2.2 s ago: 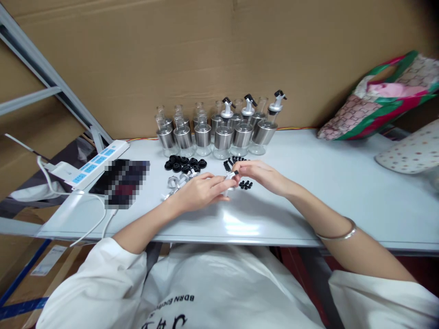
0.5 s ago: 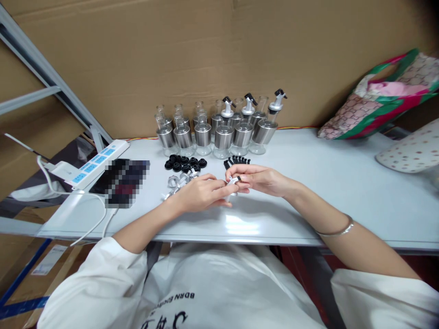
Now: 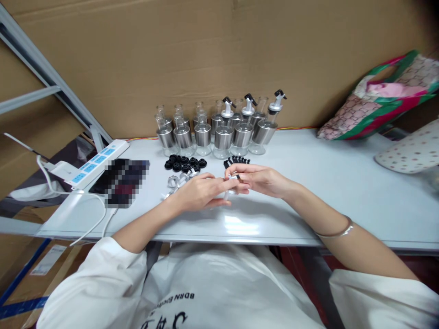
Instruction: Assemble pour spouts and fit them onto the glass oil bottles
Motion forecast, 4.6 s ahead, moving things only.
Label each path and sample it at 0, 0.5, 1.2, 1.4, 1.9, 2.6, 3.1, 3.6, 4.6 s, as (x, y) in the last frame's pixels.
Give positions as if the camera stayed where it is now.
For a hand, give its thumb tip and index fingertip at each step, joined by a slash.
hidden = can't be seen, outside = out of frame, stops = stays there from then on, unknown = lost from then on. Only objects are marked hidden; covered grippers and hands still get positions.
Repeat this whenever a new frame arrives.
silver pour spout body: (233, 182) (233, 172) (232, 172) (232, 172) (233, 168) (230, 160) (227, 167) stops
black ribbed stopper: hidden hidden hidden hidden hidden (214, 163) (218, 168) (218, 168) (220, 171)
left hand: (229, 203)/(237, 183) (195, 158)/(196, 152) (169, 161)/(175, 153) (170, 161)/(174, 153) (170, 162)/(173, 156) (211, 165)/(213, 159) (217, 169)/(220, 165) (216, 169)/(222, 162) (218, 172)/(226, 166)
right hand: (237, 177)/(228, 178) (236, 163)/(236, 167) (236, 163)/(237, 166) (236, 163)/(236, 166) (237, 159)/(239, 164) (233, 160)/(232, 159) (230, 169)/(229, 166) (231, 169)/(230, 167) (229, 170)/(227, 170)

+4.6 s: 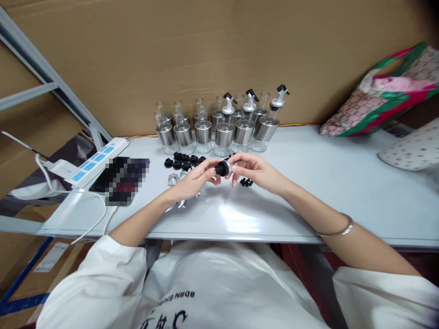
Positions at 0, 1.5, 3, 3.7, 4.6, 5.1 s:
black ribbed stopper: (221, 169) (223, 169) (224, 172) (230, 167) stops
left hand: (220, 170)/(227, 163) (220, 171)/(223, 166) (225, 181)/(214, 169) (216, 170)/(216, 165) (219, 171)/(217, 173) (224, 177)/(224, 163)
right hand: (230, 168)/(228, 168) (228, 172)/(222, 167) (228, 174)/(233, 171) (229, 175)/(235, 166) (229, 174)/(228, 166) (226, 178)/(235, 169)

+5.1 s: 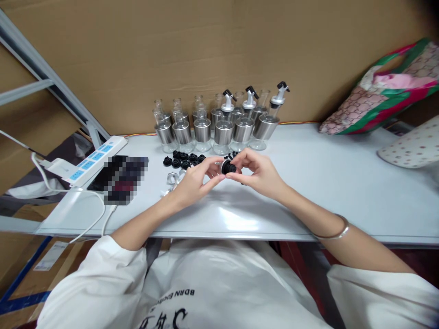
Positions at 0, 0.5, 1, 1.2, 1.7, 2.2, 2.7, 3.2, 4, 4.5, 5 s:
silver pour spout body: (223, 166) (219, 166) (222, 167) (222, 167) (222, 175) (222, 179) (221, 178) (222, 167) stops
black ribbed stopper: (229, 167) (223, 169) (223, 172) (223, 172) (222, 180) (223, 184) (222, 184) (224, 173) (222, 174) (219, 175) (219, 177)
left hand: (223, 176)/(224, 162) (220, 174)/(223, 162) (220, 178)/(225, 163) (220, 181)/(222, 160) (219, 188)/(221, 170) (219, 191)/(218, 182) (218, 189)/(215, 182) (219, 178)/(218, 168) (228, 181)/(223, 167) (223, 179)/(222, 168) (224, 180)/(226, 172)
right hand: (225, 176)/(234, 167) (228, 171)/(226, 170) (226, 179)/(228, 165) (227, 180)/(224, 167) (230, 186)/(219, 177) (231, 189)/(223, 183) (229, 188)/(222, 182) (229, 181)/(221, 166) (226, 181)/(230, 172) (225, 177)/(227, 175) (236, 161)/(229, 163)

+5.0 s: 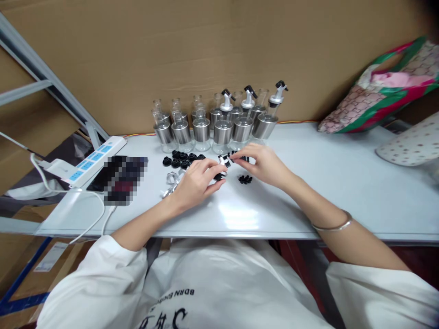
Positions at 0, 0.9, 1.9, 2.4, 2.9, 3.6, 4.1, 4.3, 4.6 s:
silver pour spout body: (222, 164) (224, 170) (225, 172) (225, 170) (225, 169) (225, 170) (226, 170) (227, 172) (229, 178)
black ribbed stopper: (219, 176) (220, 181) (221, 185) (221, 184) (221, 181) (221, 182) (222, 184) (223, 187) (224, 192)
black spout lever: hidden hidden hidden hidden (228, 162) (227, 162) (230, 165) (230, 166) (233, 173)
left hand: (224, 180)/(225, 171) (225, 183)/(226, 173) (226, 190)/(229, 178) (226, 187)/(227, 176) (227, 187)/(226, 173) (226, 187)/(227, 173) (227, 190)/(228, 176) (227, 194)/(229, 179) (228, 197)/(233, 185)
right hand: (235, 161)/(229, 162) (241, 166)/(242, 167) (229, 167)/(234, 167) (230, 170)/(235, 168) (229, 171)/(228, 162) (229, 171)/(228, 163) (233, 168)/(229, 165) (235, 171)/(224, 172) (238, 177)/(224, 179)

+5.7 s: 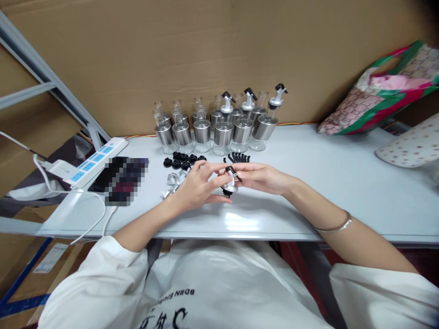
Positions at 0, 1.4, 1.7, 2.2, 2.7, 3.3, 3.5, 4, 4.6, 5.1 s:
silver pour spout body: (230, 180) (227, 169) (228, 169) (229, 173) (221, 170) (224, 152) (225, 148) (225, 144) (248, 130) (253, 148)
black ribbed stopper: (227, 192) (236, 172) (238, 173) (239, 176) (232, 175) (229, 160) (231, 158) (237, 150) (246, 139) (246, 161)
black spout lever: (233, 173) (216, 168) (216, 169) (217, 173) (214, 167) hidden hidden hidden hidden (266, 131)
glass oil bottle with steel sleeve: (202, 132) (202, 132) (202, 132) (202, 132) (202, 132) (202, 132) (202, 132) (203, 134) (233, 183) (231, 193)
left hand: (230, 202)/(232, 178) (219, 172)/(214, 170) (221, 173)/(214, 173) (222, 177)/(214, 176) (215, 169)/(212, 171) (215, 161)/(219, 150) (211, 147)/(214, 130) (203, 124)/(207, 108) (233, 173)/(236, 167) (240, 193)/(230, 166)
right hand: (236, 176)/(225, 178) (226, 174)/(221, 165) (226, 181)/(221, 163) (226, 184)/(224, 169) (222, 182)/(215, 173) (227, 163)/(212, 155) (226, 153)/(212, 145) (224, 148)/(213, 139) (243, 143)/(241, 127) (251, 167)/(257, 139)

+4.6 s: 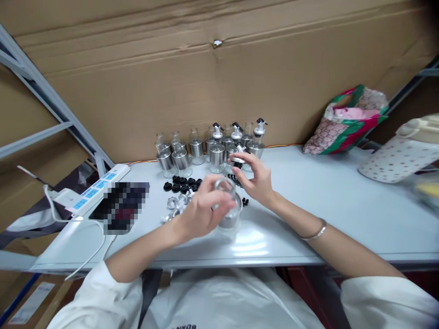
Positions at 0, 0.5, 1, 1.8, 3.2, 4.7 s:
silver pour spout body: (238, 157) (240, 176) (233, 183) (232, 187) (197, 135) (197, 138)
black ribbed stopper: (237, 165) (236, 187) (231, 194) (232, 198) hidden hidden
black spout lever: hidden (249, 162) (244, 170) (236, 175) (195, 127) (197, 130)
glass oil bottle with steel sleeve: (228, 207) (227, 216) (226, 215) (226, 217) (200, 158) (200, 160)
left hand: (227, 197)/(229, 191) (235, 216)/(223, 192) (237, 216)/(221, 177) (234, 217)/(226, 188) (202, 144)/(194, 138) unknown
right hand: (235, 168)/(232, 156) (242, 191)/(241, 170) (242, 194)/(235, 181) (237, 208)/(232, 192) (241, 190)/(234, 178) (204, 212)/(198, 211)

